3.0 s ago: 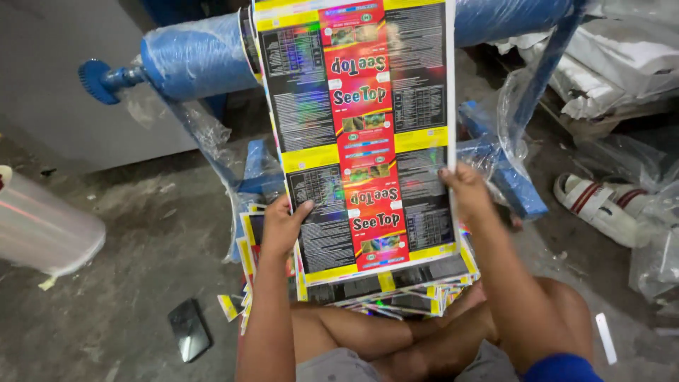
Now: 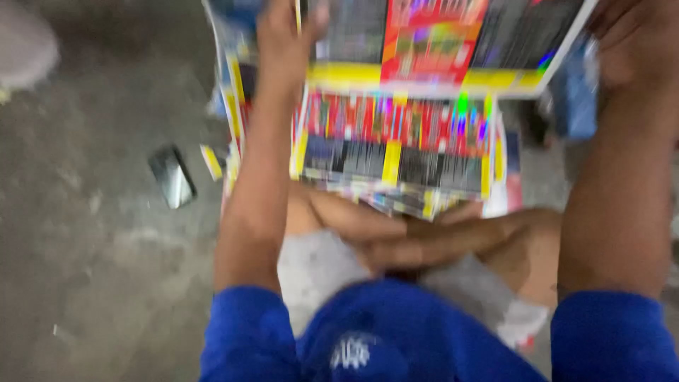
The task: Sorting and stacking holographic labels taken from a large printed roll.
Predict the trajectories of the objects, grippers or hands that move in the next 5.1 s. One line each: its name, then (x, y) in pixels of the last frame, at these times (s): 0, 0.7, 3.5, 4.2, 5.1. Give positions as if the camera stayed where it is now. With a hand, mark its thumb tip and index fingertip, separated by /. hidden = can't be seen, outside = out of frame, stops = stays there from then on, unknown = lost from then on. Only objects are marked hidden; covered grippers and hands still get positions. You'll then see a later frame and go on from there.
holographic SeeTop label sheet: (435, 30) outside (421, 125) stops
left hand: (322, 19)/(315, 12) outside outside outside outside
right hand: outside (566, 48)/(564, 43) outside outside (577, 1)/outside

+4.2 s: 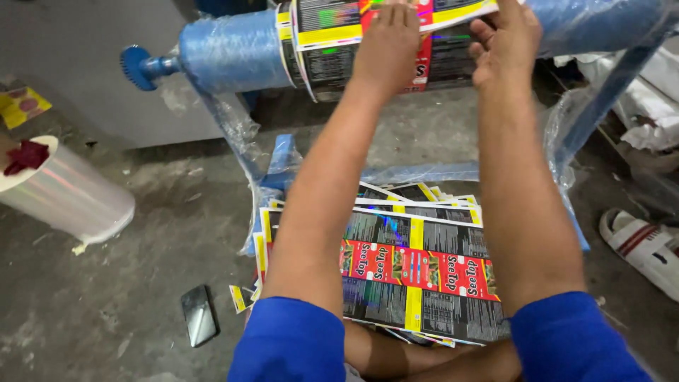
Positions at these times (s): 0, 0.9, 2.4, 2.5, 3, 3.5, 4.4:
holographic SeeTop label sheet: (424, 11) (390, 146) (404, 230) (435, 268) (445, 259) (431, 249) (510, 370)
holographic SeeTop label sheet: hidden hidden hidden hidden outside outside (426, 99)
large roll of printed labels: (345, 53) (412, 63) (412, 63) (412, 63) (399, 43) (390, 39) (300, 43)
left hand: (405, 44)/(408, 11) (340, 109)/(338, 107) (313, 205)/(294, 197) (323, 166)/(302, 150) (365, 8)/outside (360, 13)/(365, 6) (330, 111)/(313, 105)
right hand: outside (509, 201)/(498, 190) (489, 209)/(486, 208) (485, 197)/(485, 191) (415, 210)/(411, 192) (433, 220)/(451, 204) (502, 150)/(492, 141)

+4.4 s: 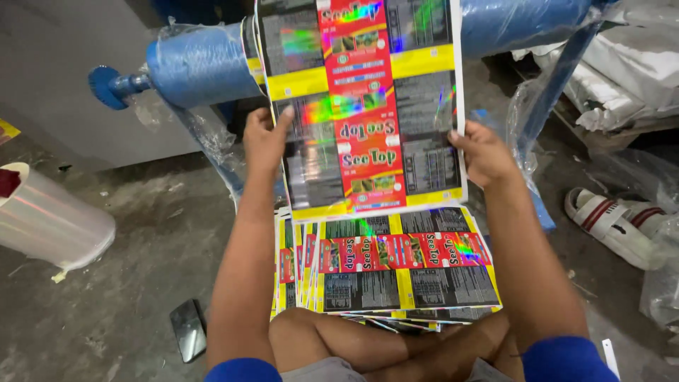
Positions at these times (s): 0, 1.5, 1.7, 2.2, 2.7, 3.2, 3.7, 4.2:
holographic SeeTop label sheet: (361, 85) (408, 234) (421, 250) (419, 242) (416, 243) (406, 270) stops
holographic SeeTop label sheet: hidden hidden (348, 9) (331, 4) outside (325, 73) (360, 95) (370, 130)
large roll of printed labels: (255, 53) (255, 53) (351, 55) (342, 49) (337, 41) (226, 79) stops
left hand: (289, 113)/(274, 110) (297, 112)/(281, 88) (320, 42)/outside (304, 15)/(301, 6) (293, 18)/(292, 9) (312, 180)/(317, 160) (280, 115)/(274, 115) (302, 148)/(300, 139)
right hand: (450, 134)/(440, 128) (427, 173)/(421, 165) (394, 196)/(390, 190) (393, 232)/(394, 213) (400, 188)/(402, 174) (431, 74)/(413, 75) (451, 162)/(445, 153) (469, 164)/(459, 158)

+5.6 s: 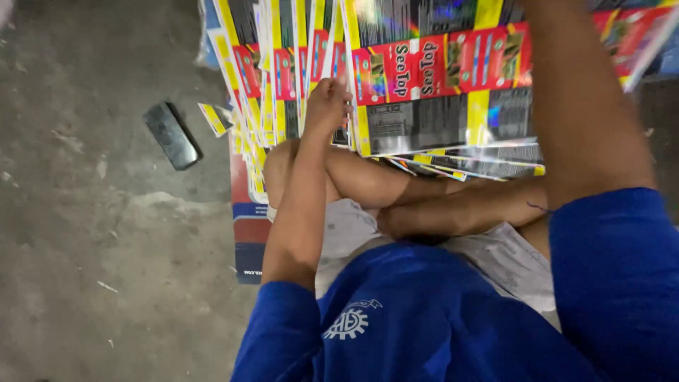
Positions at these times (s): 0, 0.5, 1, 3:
holographic SeeTop label sheet: hidden (475, 82) (458, 87) (481, 87)
left hand: (347, 85)/(344, 90) (339, 89)/(325, 75) (371, 133)/(367, 97) (312, 64)/(332, 77)

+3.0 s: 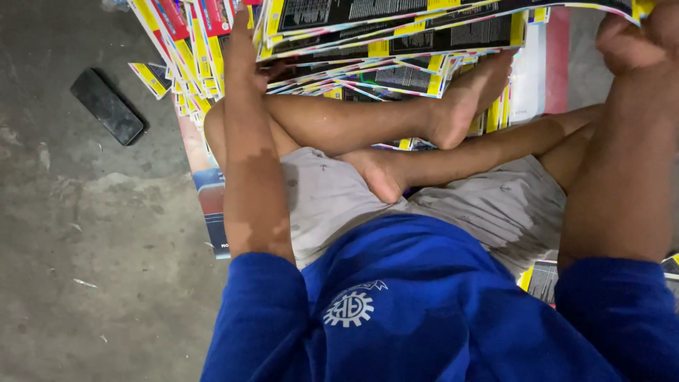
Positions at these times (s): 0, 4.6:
left hand: (240, 6)/(268, 21) outside

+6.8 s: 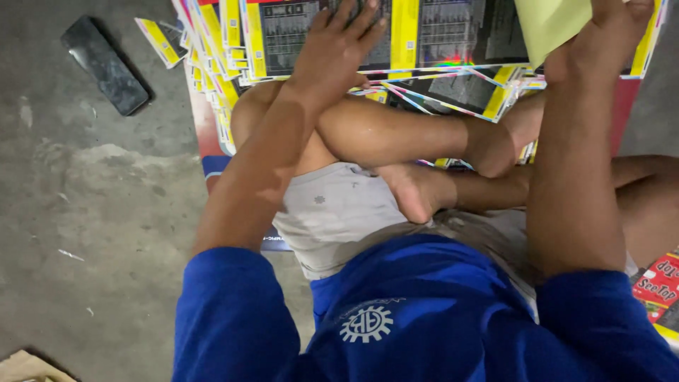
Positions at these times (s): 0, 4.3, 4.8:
holographic SeeTop label sheet: (435, 32) (508, 14) (496, 11)
left hand: (364, 87)/(382, 19) (384, 5)/outside outside

